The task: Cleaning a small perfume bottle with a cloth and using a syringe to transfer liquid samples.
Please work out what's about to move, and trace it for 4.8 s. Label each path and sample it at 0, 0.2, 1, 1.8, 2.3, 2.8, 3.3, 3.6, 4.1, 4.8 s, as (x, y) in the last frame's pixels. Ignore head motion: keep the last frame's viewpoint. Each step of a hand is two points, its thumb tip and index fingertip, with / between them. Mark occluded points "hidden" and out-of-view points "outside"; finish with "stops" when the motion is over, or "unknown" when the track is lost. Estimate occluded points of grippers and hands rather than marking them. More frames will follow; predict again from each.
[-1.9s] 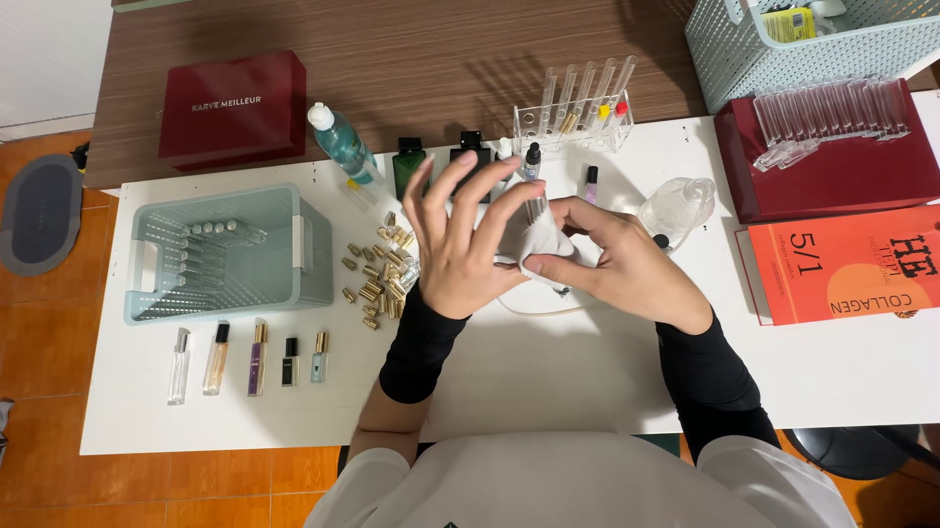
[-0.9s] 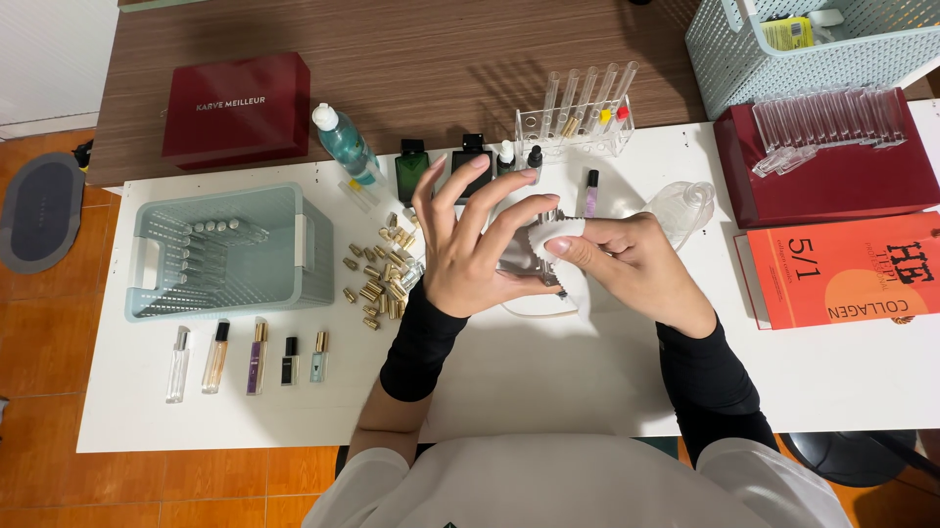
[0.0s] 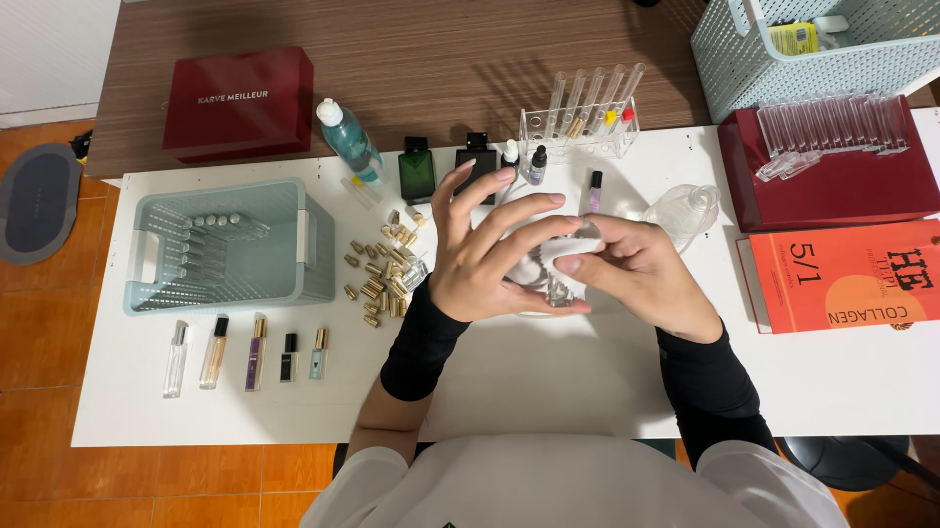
small clear glass perfume bottle: (558, 271) (564, 261) hidden hidden hidden (545, 254) (545, 251) hidden hidden hidden
white cleaning cloth: (564, 255) (564, 255) (549, 228) (570, 283) (563, 270) (560, 266) (556, 257) (561, 261) (563, 259) (569, 248)
left hand: (591, 301)/(570, 223) (589, 287)/(574, 218) (548, 276)/(548, 193) (556, 320)/(564, 235) (570, 309)/(569, 214) (552, 286)/(563, 211) (551, 273)/(562, 209) (557, 277)/(558, 212) (556, 280)/(561, 213) (555, 282)/(576, 216)
right hand: (570, 263)/(554, 242) (564, 248)/(554, 236) (552, 232)/(540, 206) (573, 262)/(563, 252) (563, 256)/(550, 235) (559, 249)/(547, 230) (556, 258)/(556, 239) (574, 246)/(564, 238) (571, 244)/(563, 241) (574, 259)/(561, 226)

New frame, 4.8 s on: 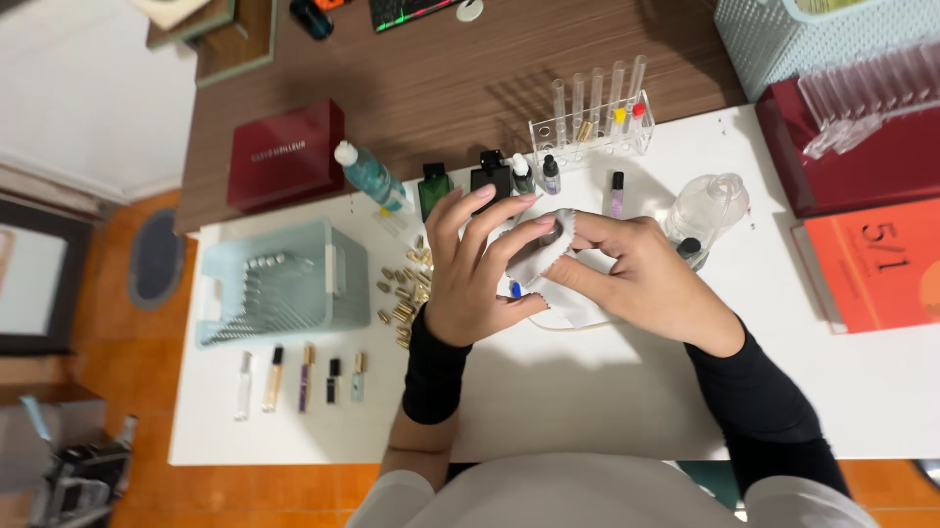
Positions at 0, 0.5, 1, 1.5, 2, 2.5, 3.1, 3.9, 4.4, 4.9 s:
small clear glass perfume bottle: hidden hidden hidden (528, 251) hidden hidden hidden (524, 247) (553, 266) (551, 266)
white cleaning cloth: (546, 257) (552, 261) (549, 267) (541, 243) (553, 266) (567, 264) (567, 268) (544, 238) (545, 247) (542, 252)
left hand: (548, 291)/(544, 225) (555, 284)/(546, 226) (552, 291)/(543, 229) (557, 281)/(515, 216) (553, 290)/(527, 222) (569, 309)/(534, 228) (567, 317)/(534, 232) (546, 281)/(505, 210) (570, 300)/(532, 224) (567, 298)/(536, 216)
right hand: (552, 267)/(537, 237) (557, 267)/(549, 252) (555, 264)/(539, 244) (573, 261)/(534, 221) (555, 258)/(544, 240) (573, 251)/(561, 248) (577, 250)/(567, 251) (570, 258)/(545, 210) (558, 241)/(543, 235) (549, 251)/(533, 239)

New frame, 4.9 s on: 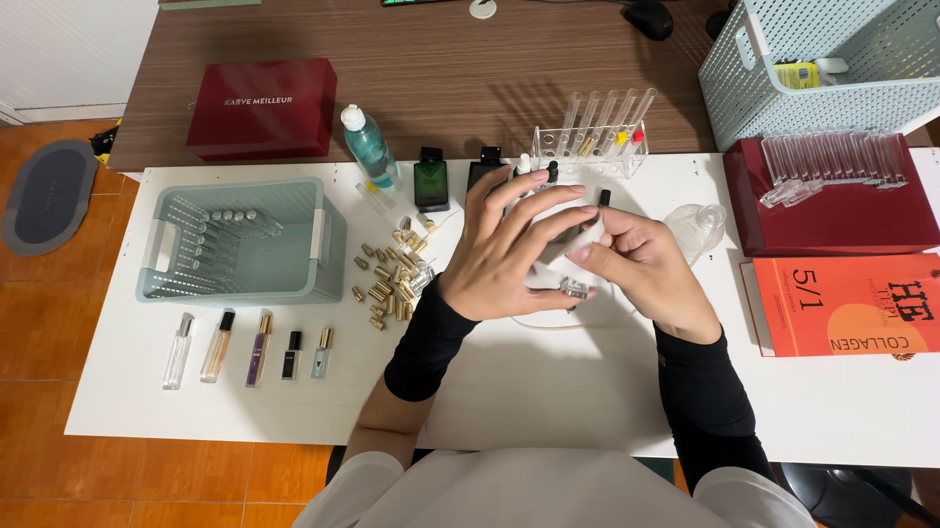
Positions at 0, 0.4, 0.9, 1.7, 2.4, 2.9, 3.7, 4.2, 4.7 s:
small clear glass perfume bottle: (579, 264) (577, 250) (575, 256) (578, 260) (574, 260) (577, 262) (580, 258) (569, 248) (564, 236)
left hand: (585, 297)/(585, 212) (593, 300)/(586, 197) (588, 306)/(578, 201) (596, 299)/(587, 211) (579, 292)/(581, 207) (594, 299)/(585, 206) (595, 295)/(589, 207) (581, 295)/(584, 204) (584, 293)/(563, 187)
right hand: (579, 249)/(563, 236) (588, 240)/(572, 220) (589, 239)/(571, 229) (575, 247)/(562, 232) (588, 234)/(573, 228) (592, 231)/(571, 234) (575, 238)/(559, 230) (575, 244)/(563, 225) (582, 227)/(563, 217)

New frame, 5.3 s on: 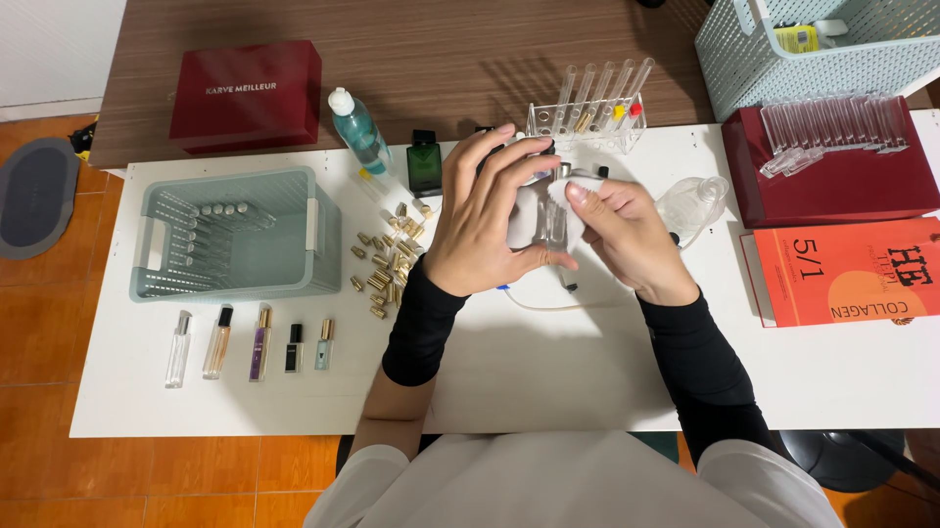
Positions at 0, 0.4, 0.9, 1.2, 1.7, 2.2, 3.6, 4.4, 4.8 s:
small clear glass perfume bottle: (554, 214) (552, 199) (573, 203) (584, 214) (572, 209) (574, 205) (578, 217) (568, 211) (561, 211)
white cleaning cloth: (566, 205) (556, 221) (576, 228) (578, 229) (565, 234) (584, 224) (580, 239) (573, 225) (561, 229)
left hand: (580, 266)/(548, 160) (560, 232)/(553, 164) (576, 256)/(587, 157) (573, 256)/(607, 173) (586, 261)/(585, 168) (581, 255)/(580, 163) (571, 239)/(592, 173) (566, 260)/(582, 174) (563, 261)/(582, 179)
right hand: (579, 191)/(552, 199) (555, 244)/(546, 224) (583, 240)/(570, 231) (576, 227)/(567, 226) (577, 257)/(553, 222) (588, 223)/(572, 226) (570, 256)/(566, 214) (577, 229)/(558, 224) (565, 225)/(553, 232)

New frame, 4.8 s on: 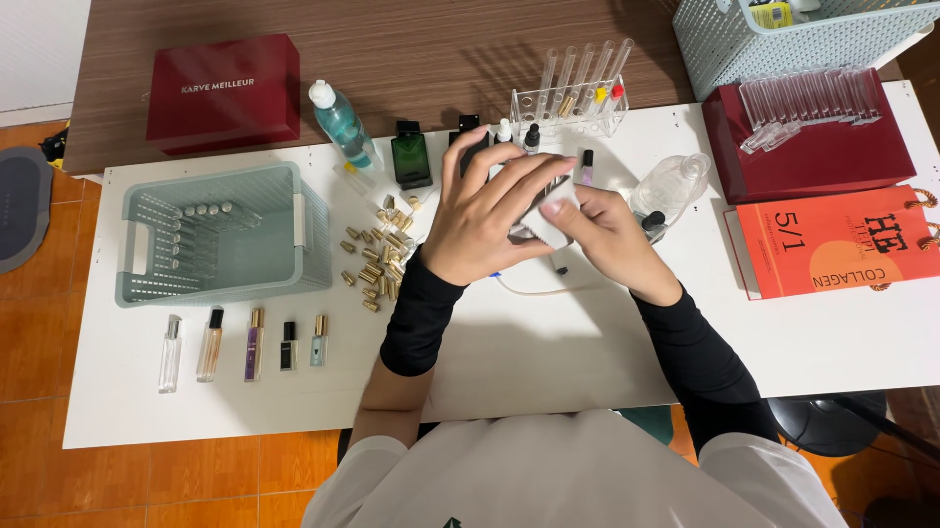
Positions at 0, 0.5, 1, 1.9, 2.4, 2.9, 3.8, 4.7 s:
small clear glass perfume bottle: (549, 197) (546, 190) (539, 189) (545, 183) (566, 250) (494, 287) (164, 206) (179, 203)
white cleaning cloth: (551, 216) (558, 201) (549, 208) (555, 199) (574, 259) (565, 269) (555, 286) (553, 291)
left hand: (554, 246)/(569, 163) (558, 238)/(557, 152) (554, 223)/(548, 150) (563, 203)/(542, 139) (563, 266)/(554, 239) (476, 299)/(466, 282) (185, 200)/(178, 192) (183, 206)/(180, 204)
right hand: (554, 210)/(543, 218) (552, 203)/(543, 198) (540, 228)/(533, 193) (556, 223)/(545, 182) (572, 250)/(563, 261) (557, 262)/(576, 286) (547, 279)/(575, 290) (546, 285)/(573, 297)

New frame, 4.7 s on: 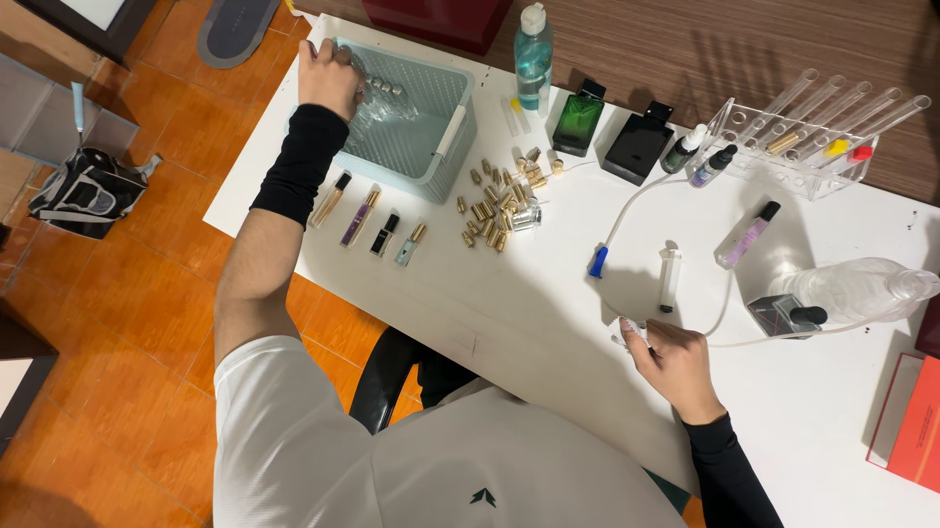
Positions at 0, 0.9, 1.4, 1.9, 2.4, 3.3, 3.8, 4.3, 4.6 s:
white cleaning cloth: (629, 333) (614, 340) (623, 342) outside stops
plastic syringe: (668, 279) (668, 279) (668, 279) (668, 279) (668, 279) (689, 308) (699, 307) (698, 321) (696, 320)
thin clear tube with blue clamp: (608, 307) (608, 307) (608, 307) (608, 307) (607, 334) (607, 359) (600, 372) (605, 381) (608, 382)
left hand: (357, 97)/(355, 95) (378, 137)/(364, 123) (377, 139)/(360, 130) (583, 266)/(580, 249) (614, 245)/(611, 220) (624, 255)/(643, 240) (629, 267)/(640, 262) (637, 271)/(643, 264) (642, 277)/(655, 269)
right hand: (625, 324)/(646, 350) (614, 337)/(625, 352) (617, 341)/(625, 348) outside (687, 358)/(694, 340) (670, 310)/(683, 298) (677, 312)/(685, 286) (669, 317)/(681, 294) (668, 315)/(680, 292)

